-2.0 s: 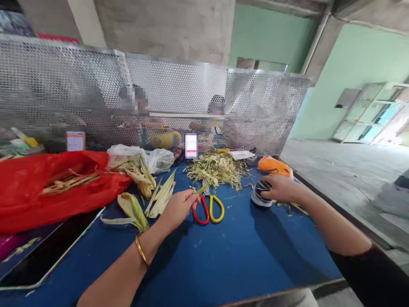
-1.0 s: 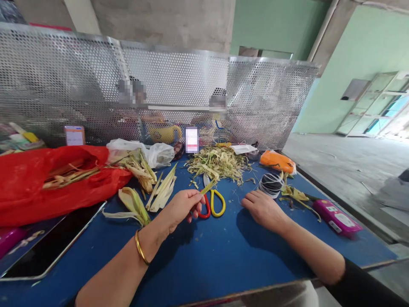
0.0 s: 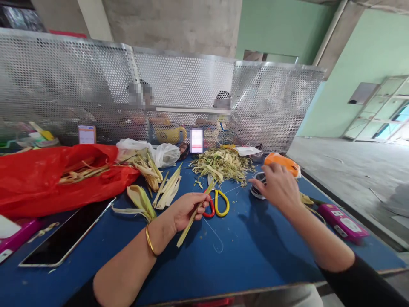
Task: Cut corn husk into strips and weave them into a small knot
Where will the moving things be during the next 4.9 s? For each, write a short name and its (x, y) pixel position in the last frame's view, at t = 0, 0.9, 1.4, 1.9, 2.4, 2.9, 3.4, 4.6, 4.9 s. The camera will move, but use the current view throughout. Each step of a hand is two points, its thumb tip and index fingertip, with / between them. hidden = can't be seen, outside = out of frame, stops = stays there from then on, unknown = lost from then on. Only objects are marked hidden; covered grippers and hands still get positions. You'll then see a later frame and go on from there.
bundle of corn husk strips: (194, 214) (188, 206) (188, 207) (189, 206) (191, 206) (196, 206) (203, 212) (194, 213) (196, 213)
red and yellow scissors: (214, 197) (208, 196) (243, 221) (249, 232) (238, 218) stops
thin white thread: (224, 193) (221, 187) (206, 192) (207, 192) (204, 196) (203, 222) (213, 203) (217, 188) (219, 189)
left hand: (208, 196)/(209, 201) (201, 188)/(200, 193) (201, 189)/(201, 193) (201, 189)/(201, 194) (203, 191)/(204, 196) (210, 192)/(208, 200) (219, 198)/(218, 207) (211, 193)/(212, 196) (214, 197)/(211, 201)
right hand: (250, 179)/(260, 174) (209, 206)/(212, 197) (243, 230)/(240, 220) (253, 225)/(242, 226) (231, 206)/(232, 215) (231, 205)/(232, 204) (214, 191)/(219, 195) (226, 179)/(228, 184) (235, 172)/(238, 177)

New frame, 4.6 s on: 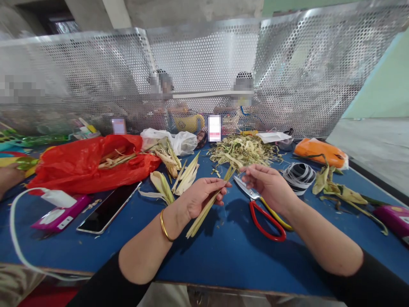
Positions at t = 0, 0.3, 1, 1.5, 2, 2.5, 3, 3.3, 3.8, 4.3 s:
bundle of corn husk strips: (210, 203) (211, 203) (214, 194) (228, 205) (221, 181) (223, 184) (228, 193) (240, 202) (228, 198) (227, 181)
thin white thread: (235, 178) (238, 179) (229, 188) (233, 200) (228, 185) (226, 191) (233, 191) (244, 194) (230, 197) (226, 190)
left hand: (228, 183)/(229, 187) (232, 188)/(228, 192) (227, 187)/(228, 192) (229, 207)/(230, 215) (224, 181)/(224, 190) (224, 182)/(225, 188) (227, 192)/(229, 197) (238, 200)/(239, 206) (227, 200)/(228, 204) (223, 183)/(224, 188)
right hand: (246, 168)/(248, 175) (257, 161)/(260, 167) (230, 188)/(232, 197) (236, 189)/(241, 197) (232, 189)/(236, 200) (229, 204)/(232, 214) (238, 188)/(242, 202) (248, 168)/(253, 176) (231, 195)/(237, 205) (227, 196)/(235, 207)

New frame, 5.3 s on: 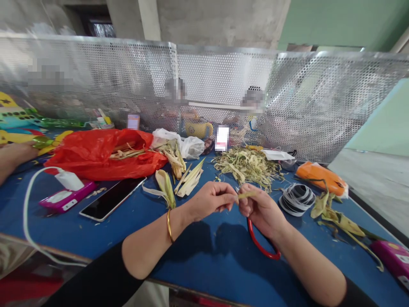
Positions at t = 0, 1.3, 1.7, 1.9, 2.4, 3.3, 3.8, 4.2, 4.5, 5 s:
bundle of corn husk strips: (233, 198) (227, 199) (223, 213) (217, 211) (216, 221) (221, 217) (218, 223) (213, 225) (213, 224) (218, 233)
thin white thread: (238, 197) (230, 200) (241, 203) (234, 194) (232, 195) (230, 196) (233, 197) stops
left hand: (238, 196)/(236, 202) (229, 200)/(231, 207) (241, 207)/(237, 213) (236, 191)/(234, 197) (236, 198)/(233, 203) (230, 192)/(233, 193) (235, 198)/(234, 195) (230, 197)/(231, 199) stops
right hand: (244, 188)/(245, 196) (233, 202)/(235, 213) (243, 189)/(245, 197) (241, 187)/(241, 193) (235, 194)/(236, 207) (231, 200)/(233, 208) (235, 198)/(238, 200) (234, 197)/(236, 198) (237, 201)/(239, 207) (235, 200)/(236, 208)

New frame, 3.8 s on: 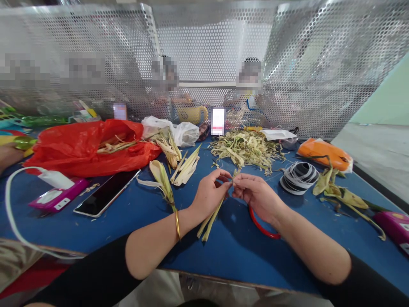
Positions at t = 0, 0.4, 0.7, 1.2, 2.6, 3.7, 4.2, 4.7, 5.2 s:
bundle of corn husk strips: (217, 209) (212, 212) (212, 210) (218, 218) (221, 227) (219, 233) (219, 233) (218, 231) (217, 230)
thin white thread: (231, 182) (231, 181) (231, 183) (232, 184) (229, 188) (230, 189) (235, 189) (230, 192) (230, 191)
left hand: (234, 183)/(232, 179) (229, 182)/(230, 184) (227, 183)/(228, 185) (230, 182)/(229, 185) (235, 197)/(233, 200) (235, 201)/(236, 202) (235, 195)/(235, 200) (230, 192)/(231, 198) (232, 190)/(230, 196)
right hand: (233, 183)/(237, 185) (232, 182)/(234, 183) (236, 186)/(239, 192) (234, 185)/(235, 192) (228, 183)/(230, 189) (228, 181)/(230, 186) (239, 173)/(236, 167) (233, 192)/(234, 193) (235, 189)/(236, 192)

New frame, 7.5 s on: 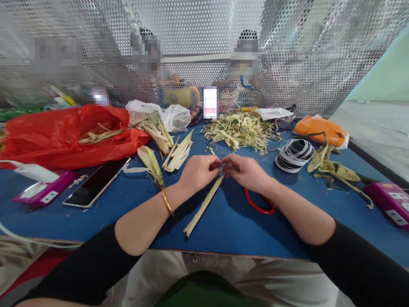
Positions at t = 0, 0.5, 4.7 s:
thin white thread: (222, 167) (225, 168) (227, 177)
right hand: (233, 174)/(221, 168) (224, 172)/(222, 174) unknown

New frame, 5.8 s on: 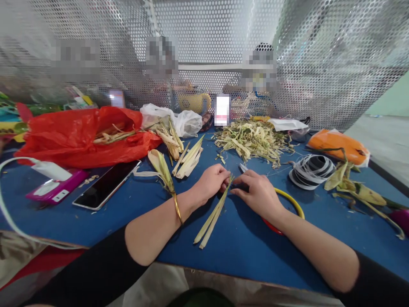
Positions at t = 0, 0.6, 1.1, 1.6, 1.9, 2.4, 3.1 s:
thin white thread: (231, 185) (234, 182) (233, 182) (235, 184) (235, 183) (236, 184) (238, 178)
left hand: (229, 173)/(228, 178) (230, 178)/(229, 182) (239, 185)/(234, 192) (238, 188)/(234, 196) (236, 189)/(234, 194) (236, 184)/(235, 188) (238, 187)/(236, 184)
right hand: (233, 189)/(233, 187) (242, 187)/(239, 191) (238, 183)/(236, 185) (239, 183)/(238, 183) (238, 179)/(238, 179) (237, 186)/(241, 193) (244, 183)/(237, 178)

